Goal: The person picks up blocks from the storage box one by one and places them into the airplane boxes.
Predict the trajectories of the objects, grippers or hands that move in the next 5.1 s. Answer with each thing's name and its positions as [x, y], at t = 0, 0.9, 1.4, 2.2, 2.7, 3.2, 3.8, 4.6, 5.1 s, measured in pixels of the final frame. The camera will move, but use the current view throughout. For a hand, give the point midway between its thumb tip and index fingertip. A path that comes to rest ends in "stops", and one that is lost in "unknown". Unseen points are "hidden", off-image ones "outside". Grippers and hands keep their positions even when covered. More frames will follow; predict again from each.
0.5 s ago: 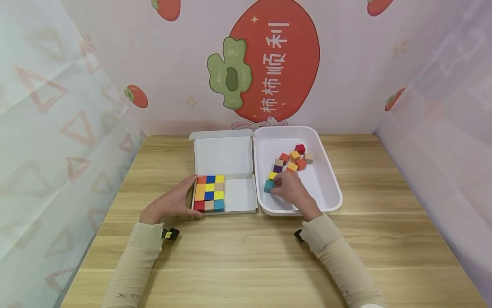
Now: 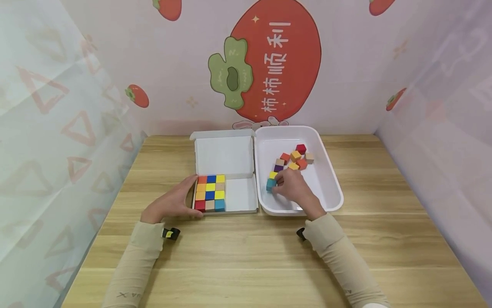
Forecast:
teal block: [271, 185] [261, 171] [263, 178] [265, 182] [263, 177] [235, 178] [228, 179] stops
right hand: [272, 186] [265, 175] [266, 179] [266, 183] [264, 180] [235, 179] [229, 180] [234, 175] [280, 176]

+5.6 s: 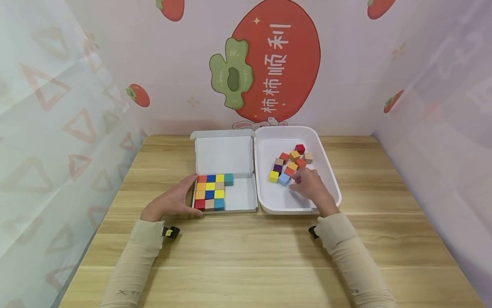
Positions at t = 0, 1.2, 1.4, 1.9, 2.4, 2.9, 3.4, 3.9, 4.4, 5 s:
light blue block: [284, 180] [275, 174] [266, 174] [237, 179] [228, 185] stops
right hand: [290, 185] [278, 176] [269, 177] [239, 181] [230, 186] [233, 188] [241, 176] [296, 151] [307, 155] [308, 152]

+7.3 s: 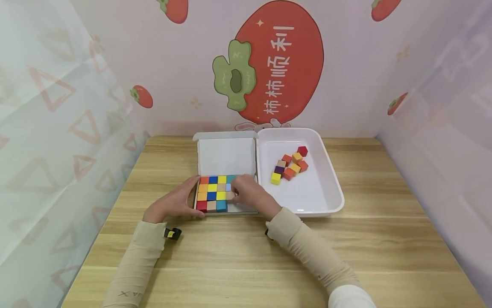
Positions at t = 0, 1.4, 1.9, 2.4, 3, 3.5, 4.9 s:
dark red block: [302, 151] [302, 151] [302, 150] [302, 144] [285, 150] [273, 173] [230, 203]
right hand: [231, 198] [305, 150] [303, 150] [302, 146] [287, 154] [275, 176] [231, 205]

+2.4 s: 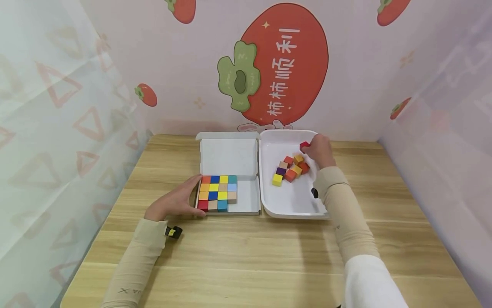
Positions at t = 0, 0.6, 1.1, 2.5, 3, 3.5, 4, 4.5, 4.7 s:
dark red block: [304, 146] [288, 152] [276, 174] [232, 203] stops
right hand: [305, 148] [289, 155] [278, 177] [233, 205] [234, 206] [265, 173] [306, 159] [307, 168] [307, 167]

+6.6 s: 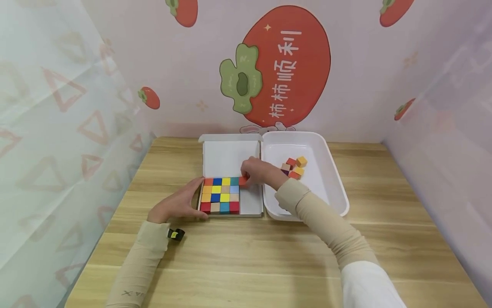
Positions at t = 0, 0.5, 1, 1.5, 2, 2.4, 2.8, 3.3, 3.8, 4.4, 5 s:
yellow-orange block: [301, 161] [301, 161] [301, 161] [301, 161] [301, 162] [302, 157] [297, 154] [271, 164] [248, 178] [243, 188] [244, 190]
right hand: [243, 183] [244, 182] [278, 156] [305, 158] [302, 163] [304, 160] [299, 157] [271, 167] [248, 181] [242, 190] [243, 190]

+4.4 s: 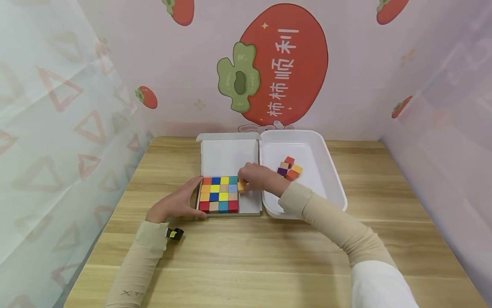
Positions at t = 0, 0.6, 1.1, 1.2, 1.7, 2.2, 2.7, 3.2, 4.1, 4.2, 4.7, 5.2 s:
yellow-orange block: [298, 169] [298, 169] [298, 169] [298, 169] [298, 169] [297, 170] [292, 170] [264, 183] [242, 196] stops
right hand: [241, 189] [242, 189] [271, 157] [281, 155] [301, 168] [301, 173] [294, 172] [267, 187] [241, 199] stops

